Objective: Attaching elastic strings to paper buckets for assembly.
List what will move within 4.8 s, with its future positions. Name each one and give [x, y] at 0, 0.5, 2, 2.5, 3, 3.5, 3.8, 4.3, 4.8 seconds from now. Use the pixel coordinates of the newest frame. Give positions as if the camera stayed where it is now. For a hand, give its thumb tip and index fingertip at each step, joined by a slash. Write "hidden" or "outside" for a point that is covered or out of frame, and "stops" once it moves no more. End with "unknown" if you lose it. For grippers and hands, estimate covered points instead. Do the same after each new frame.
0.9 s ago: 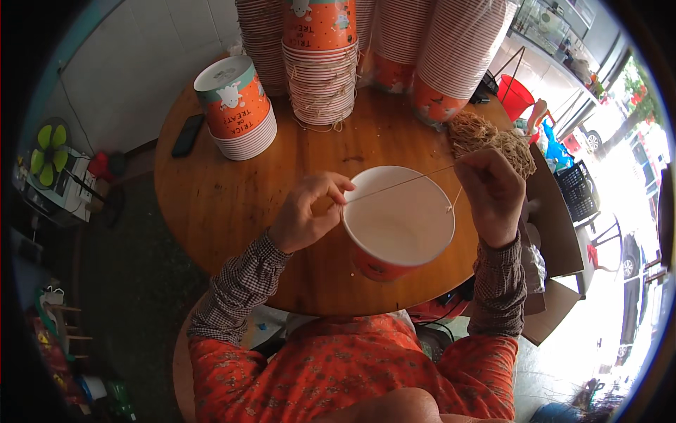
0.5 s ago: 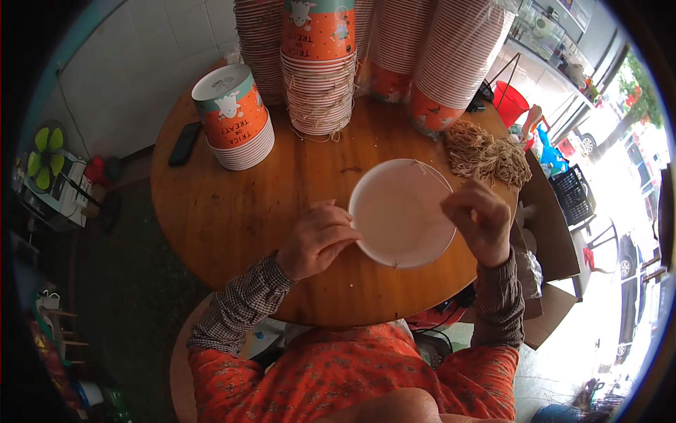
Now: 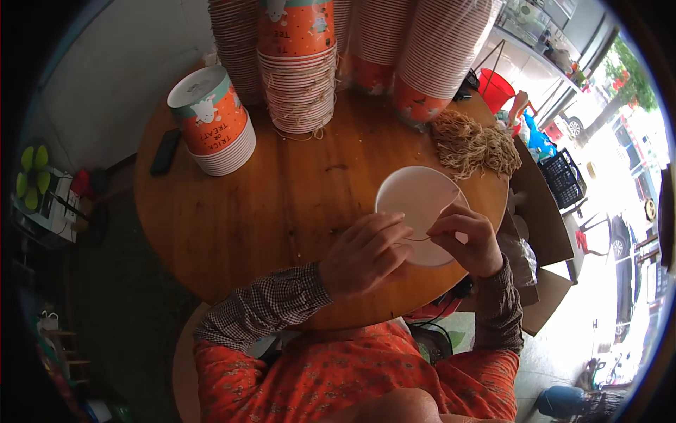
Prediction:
orange paper bucket with string handle: [420, 209] [379, 187] [293, 14] [293, 21] [299, 24] stops
orange trick-or-treat paper bucket: [208, 111] [208, 111] [208, 111] [208, 111] [205, 116] [207, 113] [206, 109] [173, 52] [313, 168]
left hand: [399, 269]/[412, 241] [350, 223]/[356, 216] [304, 216]/[302, 204] [275, 188]/[272, 178] [224, 172]/[217, 158] [233, 172]/[223, 153] [232, 171]/[222, 151] [223, 181]/[212, 163] [288, 205]/[278, 186]
right hand: [436, 237]/[435, 231] [439, 248]/[430, 231] outside outside [205, 116]/[201, 101] [202, 98]/[202, 97] [194, 92]/[194, 88] outside/[189, 2] [375, 135]/[367, 140]

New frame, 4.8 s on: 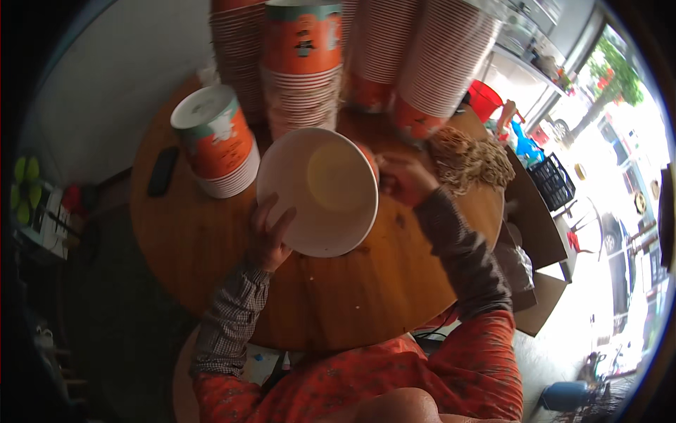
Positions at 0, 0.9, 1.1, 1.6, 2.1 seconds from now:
orange trick-or-treat paper bucket: [319, 191] [302, 177] [306, 175] [297, 181] [303, 178]
left hand: [296, 230]/[289, 213] [300, 212]/[299, 200] [302, 213]/[302, 201] [301, 217]/[301, 206] [302, 219]/[303, 205]
right hand: [381, 158]/[373, 163] [446, 158]/[446, 157] [447, 160]/[447, 159] stops

